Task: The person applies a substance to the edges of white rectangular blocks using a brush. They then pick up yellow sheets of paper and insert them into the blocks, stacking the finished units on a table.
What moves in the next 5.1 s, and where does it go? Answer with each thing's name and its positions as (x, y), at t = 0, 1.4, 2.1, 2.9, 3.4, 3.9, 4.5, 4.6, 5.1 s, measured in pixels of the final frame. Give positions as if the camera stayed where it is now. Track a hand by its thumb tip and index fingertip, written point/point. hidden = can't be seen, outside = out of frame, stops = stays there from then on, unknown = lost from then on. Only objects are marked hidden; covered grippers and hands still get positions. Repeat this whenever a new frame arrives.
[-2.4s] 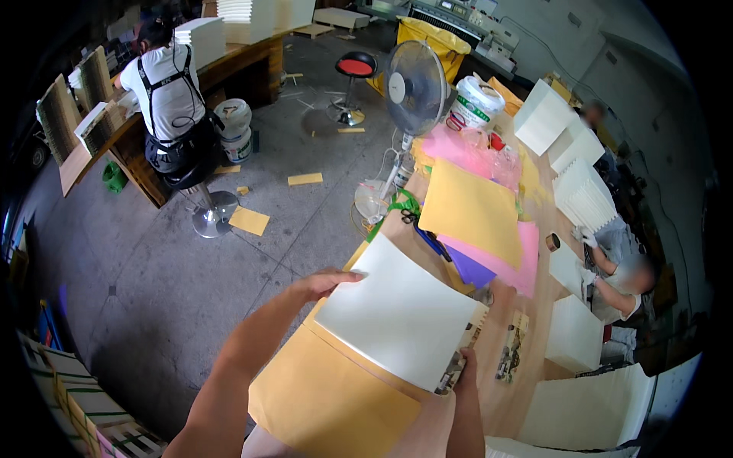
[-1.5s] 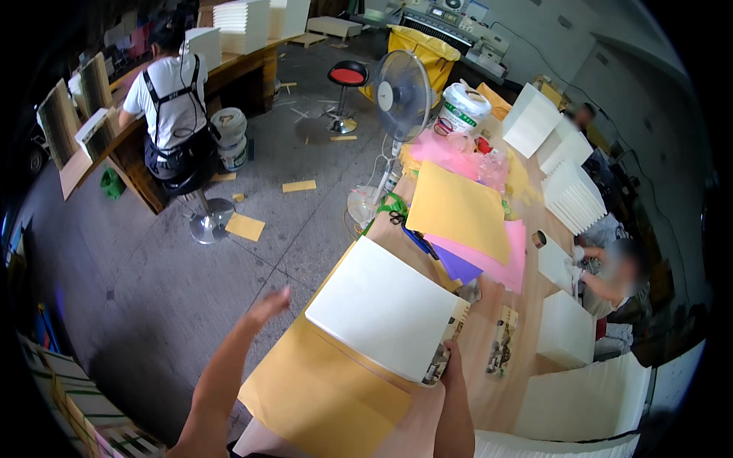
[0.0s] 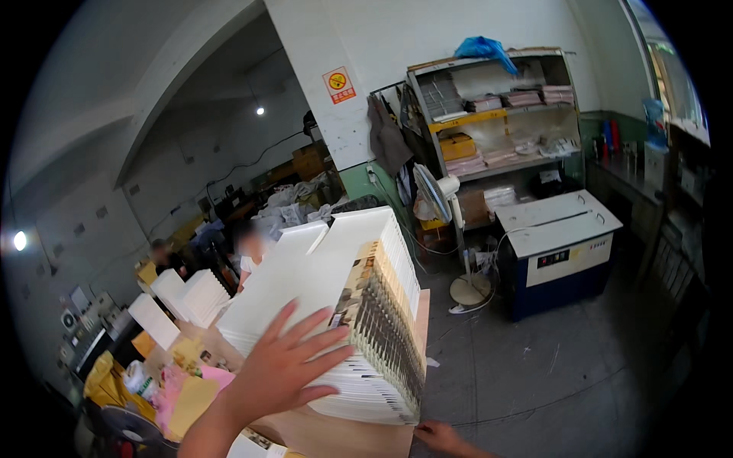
bundle of white booklets with printed edge: (304, 295) (270, 321) (227, 394) outside outside outside outside outside outside
left hand: (336, 392)/(347, 351) (350, 375)/(296, 377) (227, 404)/(250, 388) outside outside outside outside outside outside
right hand: (416, 434)/(415, 431) (358, 228)/(357, 251) (395, 367)/(372, 394) (340, 430)/(328, 446) outside outside outside (386, 457)/(369, 454) (343, 454)/outside

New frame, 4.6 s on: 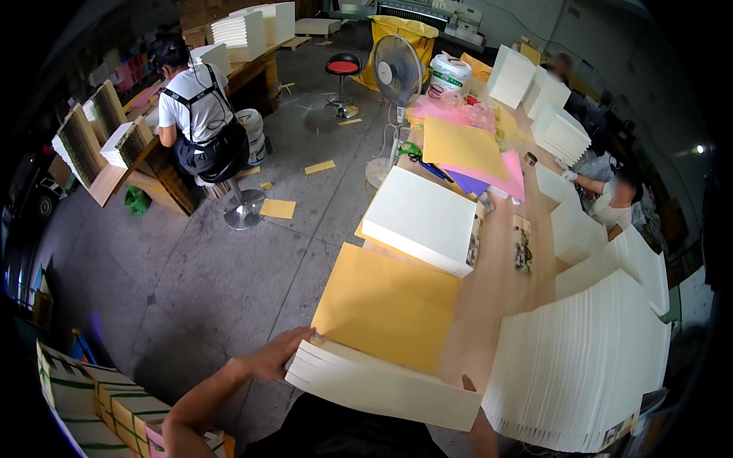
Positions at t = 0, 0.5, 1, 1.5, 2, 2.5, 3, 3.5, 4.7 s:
bundle of white booklets with printed edge: (384, 387) (382, 379) (384, 375) (385, 375) (428, 327) (446, 217) (431, 209) stops
left hand: (305, 375)/(314, 334) (311, 316)/(328, 314) (307, 366)/(313, 335) (308, 366)/(322, 337) (338, 316)/(354, 300) (387, 183)/(398, 194) (387, 179)/(393, 195) (361, 188)/(374, 202) (320, 208)/(319, 202)
right hand: (457, 406)/(461, 384) (469, 362)/(453, 350) (457, 372)/(447, 360) (445, 392)/(442, 373) (483, 375)/(480, 360) (505, 240)/(491, 238) (493, 226)/(477, 226) (491, 226)/(478, 229) (475, 304)/(473, 298)

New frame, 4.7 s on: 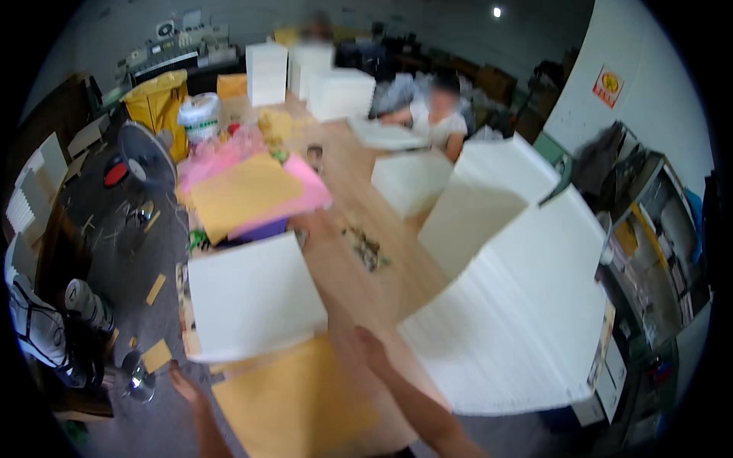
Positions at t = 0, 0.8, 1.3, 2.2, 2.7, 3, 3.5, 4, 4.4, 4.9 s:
bundle of white booklets with printed edge: (550, 292) (550, 292) (550, 292) (541, 290) (562, 374) (501, 435) (335, 454) outside (327, 442) (310, 455)
left hand: (173, 367)/(170, 359) (357, 399)/(346, 372) (535, 401)/(553, 388) (519, 436)/(517, 416) (428, 318)/(482, 319) (355, 409)/(414, 401) outside outside outside outside
right hand: (361, 336)/(356, 331) (482, 426)/(474, 425) (479, 423)/(473, 422) (587, 316)/(571, 316) (606, 403)/(598, 383) (588, 438)/(581, 416) (405, 426)/(390, 406) (409, 445)/(394, 422) (409, 433)/(398, 415) (400, 430)/(391, 414)

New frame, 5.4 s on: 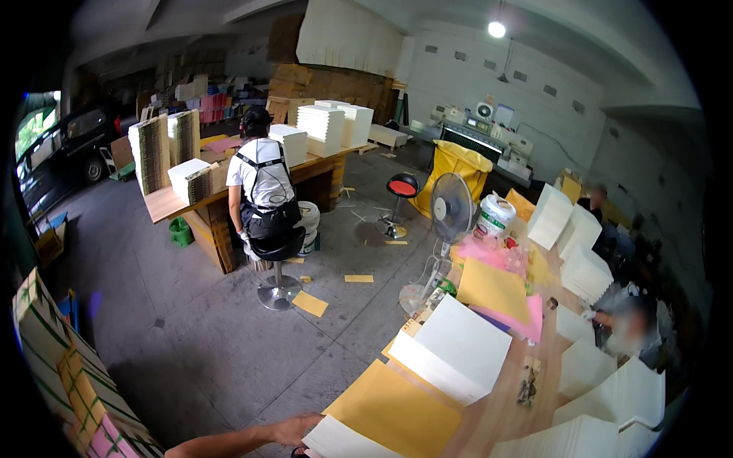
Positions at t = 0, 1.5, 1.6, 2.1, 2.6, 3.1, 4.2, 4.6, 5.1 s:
bundle of white booklets with printed edge: (349, 443) outside outside outside (465, 348) (458, 328) (464, 327) (466, 331) (476, 328)
left hand: (321, 445)/(334, 423) (310, 450)/(322, 421) (311, 450)/(322, 422) (317, 453)/(334, 421) (428, 320)/(427, 325) (431, 297)/(431, 309) (380, 319)/(384, 318) (379, 315)/(380, 315) (381, 291)/(397, 303)
right hand: outside outside outside outside (520, 391)/(512, 388) (515, 354)/(504, 355) (510, 354)/(498, 356) (508, 351)/(494, 356) (523, 373)/(515, 370)

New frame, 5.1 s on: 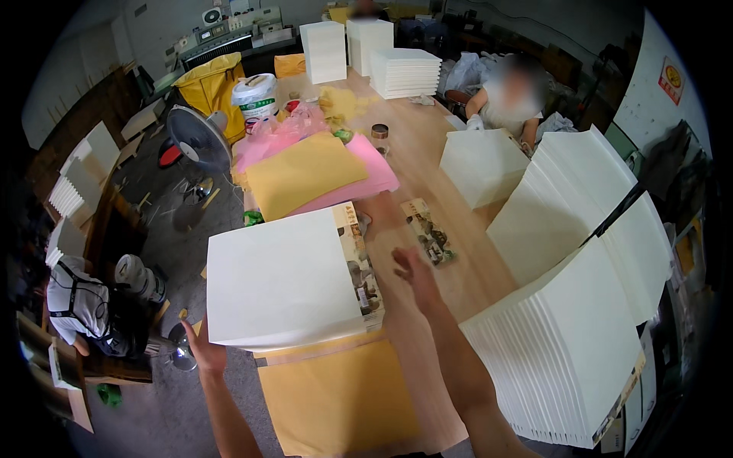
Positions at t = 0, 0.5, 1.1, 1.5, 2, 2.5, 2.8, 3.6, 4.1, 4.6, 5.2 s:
bundle of white booklets with printed edge: (598, 338) (598, 338) (598, 338) (598, 338) (598, 338) (602, 337) (575, 339) (552, 391) (378, 437) (372, 447) outside
left hand: (185, 323)/(213, 308) (188, 324)/(207, 313) (342, 442)/(339, 425) (488, 449)/(516, 414) (556, 433)/(606, 395) (579, 433)/(624, 397) (548, 435)/(565, 415) (485, 449)/(484, 427) outside/(309, 454) outside/(300, 452) outside/(284, 456)
right hand: (408, 254)/(398, 250) (399, 284)/(383, 280) outside (489, 442)/(481, 442) (518, 439)/(514, 435) (632, 369)/(609, 357) (629, 351)/(612, 342) outside/(510, 456) (477, 399)/(450, 397) (440, 431)/(431, 411) (448, 444)/(440, 425)

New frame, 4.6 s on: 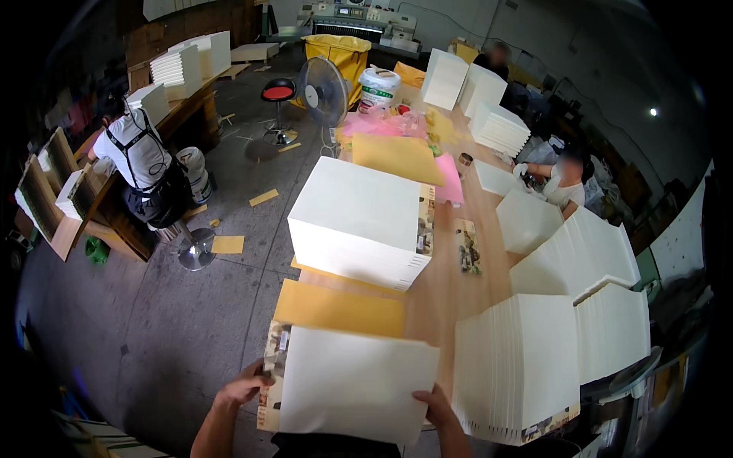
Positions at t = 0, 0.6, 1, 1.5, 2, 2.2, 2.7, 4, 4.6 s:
bundle of white booklets with printed edge: (349, 384) (338, 393) (341, 396) (375, 400) (406, 402) (393, 397) (333, 398) (369, 203) (367, 205)
left hand: (271, 384)/(279, 363) (265, 396)/(271, 352) (267, 383)/(276, 365) (269, 336)/(280, 336) (280, 338)/(287, 339) (270, 345)/(276, 347) (269, 365)/(274, 364) (309, 163)/(319, 179) (266, 218)/(276, 215)
right hand: (414, 395)/(411, 378) (412, 413)/(414, 393) (415, 416)/(416, 397) (420, 388)/(404, 374) (421, 401)/(424, 383) (404, 421)/(421, 397) (405, 411)/(406, 393) (446, 198)/(429, 203) (450, 207)/(433, 211)

